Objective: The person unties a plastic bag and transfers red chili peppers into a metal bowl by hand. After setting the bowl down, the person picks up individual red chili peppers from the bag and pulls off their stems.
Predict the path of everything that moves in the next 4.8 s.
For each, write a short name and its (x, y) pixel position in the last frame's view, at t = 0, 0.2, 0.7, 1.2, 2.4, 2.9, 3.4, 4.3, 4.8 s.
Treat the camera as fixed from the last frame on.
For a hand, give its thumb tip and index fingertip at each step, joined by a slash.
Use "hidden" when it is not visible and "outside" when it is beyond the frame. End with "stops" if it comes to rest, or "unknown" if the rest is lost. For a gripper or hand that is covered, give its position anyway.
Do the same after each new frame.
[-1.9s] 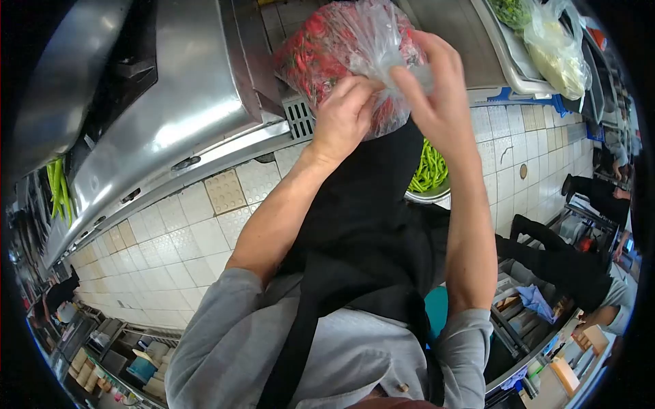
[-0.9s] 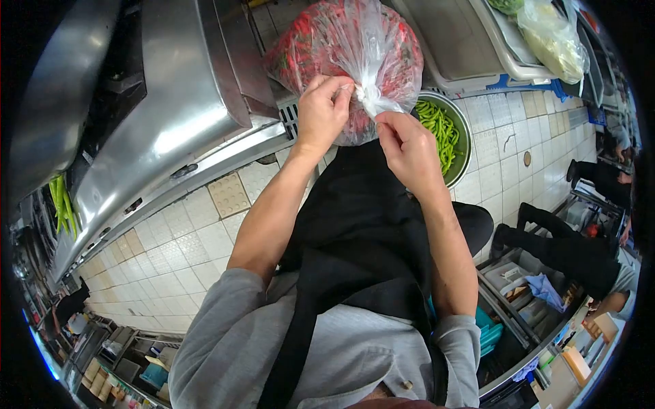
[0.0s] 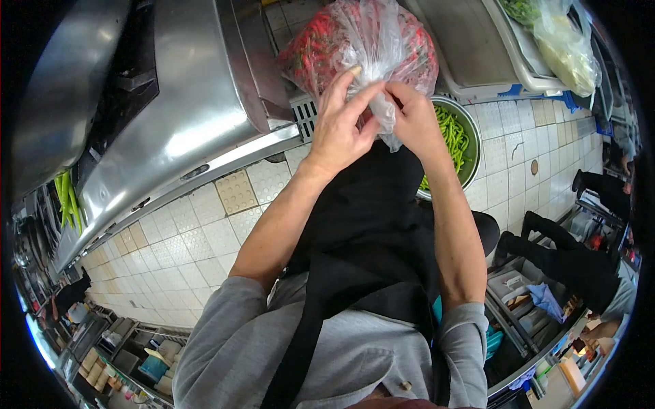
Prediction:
left hand: (376, 107)/(381, 93) (364, 108)/(365, 96) (352, 98)/(349, 85) (345, 89)/(350, 77) (372, 87)/(371, 78) (353, 80)/(361, 77) (375, 91)/(372, 79) (365, 82)/(361, 79) (371, 77)/(368, 76)
right hand: (384, 95)/(384, 94) (391, 95)/(391, 93) (399, 102)/(398, 98) (391, 107)/(387, 99) (392, 99)/(391, 93) (392, 96)/(394, 90) (394, 95)/(395, 90) (392, 79)/(390, 70) (390, 79)/(391, 75)

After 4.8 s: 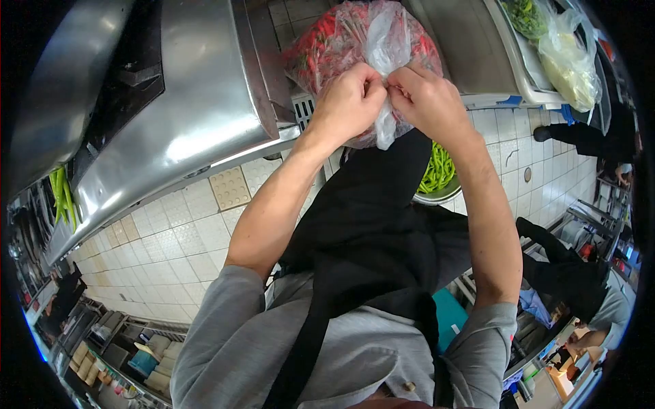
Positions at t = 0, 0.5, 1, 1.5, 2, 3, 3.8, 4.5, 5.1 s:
clear plastic bag of red chili peppers: (363, 63) (369, 59) (369, 59) (373, 62) (378, 60) (376, 61) (376, 60) (379, 63) (378, 65)
left hand: (377, 84)/(374, 82) (371, 83)/(374, 88) (351, 80)/(349, 78) (366, 92)/(361, 78) (375, 88)/(372, 79) (374, 94)/(374, 86) (361, 80)/(361, 77) (387, 87)/(380, 81) (376, 99)/(369, 95)
right hand: (397, 88)/(398, 84) (392, 89)/(392, 81) (419, 94)/(420, 90) (384, 102)/(384, 83) (402, 91)/(401, 83) (400, 99)/(404, 84) (406, 87)/(411, 71) (405, 93)/(405, 87) (400, 110)/(403, 106)

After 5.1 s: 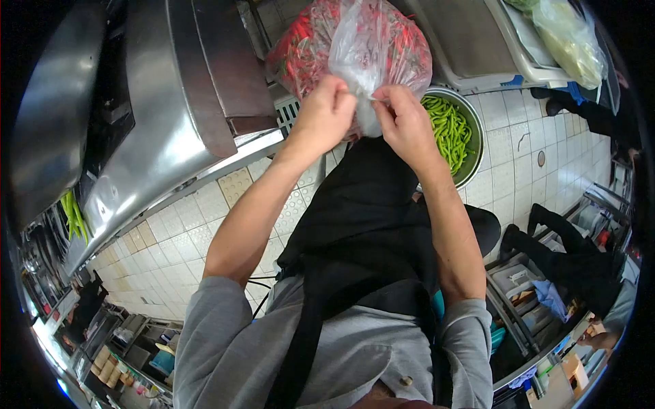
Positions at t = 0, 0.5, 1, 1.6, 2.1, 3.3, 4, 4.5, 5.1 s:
left hand: (351, 94)/(345, 90) (365, 94)/(361, 83) (360, 94)/(354, 86) (347, 83)/(348, 81) (351, 102)/(344, 95) (352, 107)/(344, 99) (355, 101)/(351, 96) (372, 86)/(363, 77) (365, 83)/(358, 76)
right hand: (379, 102)/(382, 98) (376, 97)/(385, 92) (373, 82)/(383, 86) (369, 83)/(376, 86) (372, 88)/(378, 90) (378, 86)/(378, 90) (377, 84)/(378, 86) (384, 75)/(384, 77) (389, 79)/(391, 81)

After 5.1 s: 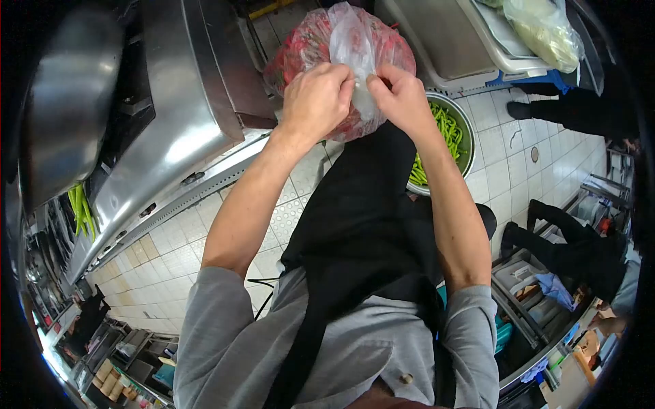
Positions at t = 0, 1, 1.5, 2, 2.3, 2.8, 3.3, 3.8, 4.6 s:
clear plastic bag of red chili peppers: (341, 65) (344, 67) (348, 62) (357, 68) (359, 74) (346, 73) (354, 87) (363, 93) (378, 83)
left hand: (352, 83)/(345, 78) (306, 55)/(309, 44) (376, 109)/(385, 83) (414, 131)/(432, 104) (383, 154)/(381, 144) (347, 149)/(337, 137) (389, 198)/(394, 179) (383, 149)/(391, 135) (342, 83)/(331, 70)
right hand: (373, 79)/(376, 81) (387, 73)/(383, 78) (430, 73)/(430, 75) (445, 100)/(449, 88) (460, 110)/(460, 98) (409, 156)/(403, 147) (376, 162)/(367, 151) (429, 147)/(425, 131) (457, 113)/(466, 101)

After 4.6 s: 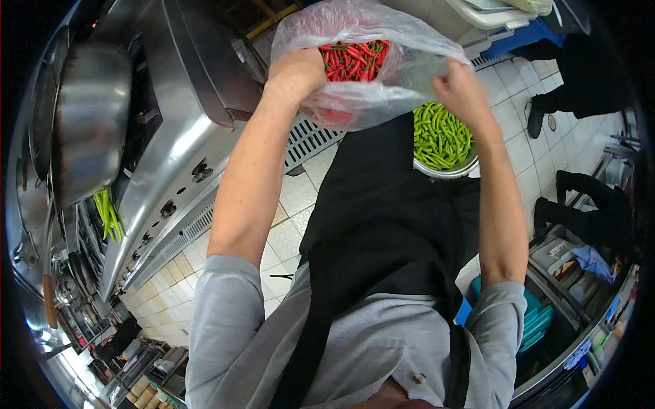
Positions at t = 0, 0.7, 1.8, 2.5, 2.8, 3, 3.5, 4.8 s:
clear plastic bag of red chili peppers: (358, 66) (362, 66) (349, 59) (405, 82) stops
left hand: (321, 71)/(310, 64) (328, 63)/(336, 55) (328, 25)/(352, 11) (447, 161)/(451, 151) (441, 180)/(433, 186) (426, 172)/(417, 172) (420, 145)/(407, 139) (420, 136)/(409, 131)
right hand: (436, 75)/(444, 62) (402, 147)/(396, 135) (429, 191)/(427, 182) (468, 213)/(470, 205) (483, 299)/(488, 293) (455, 334)/(459, 330) outside outside

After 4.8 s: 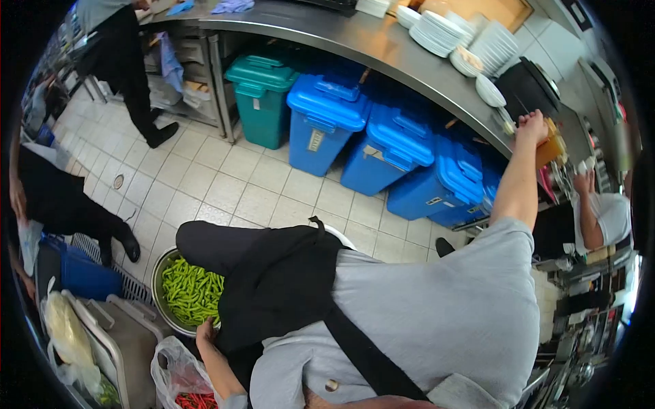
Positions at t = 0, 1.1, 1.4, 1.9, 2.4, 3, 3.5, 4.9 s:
right hand: (535, 109)/(536, 114) (528, 106)/(535, 113) (527, 107)/(525, 114) (527, 116)/(524, 113) (528, 118)/(531, 124) (524, 112)/(530, 119) (523, 109)/(531, 117) (521, 114)/(531, 126)

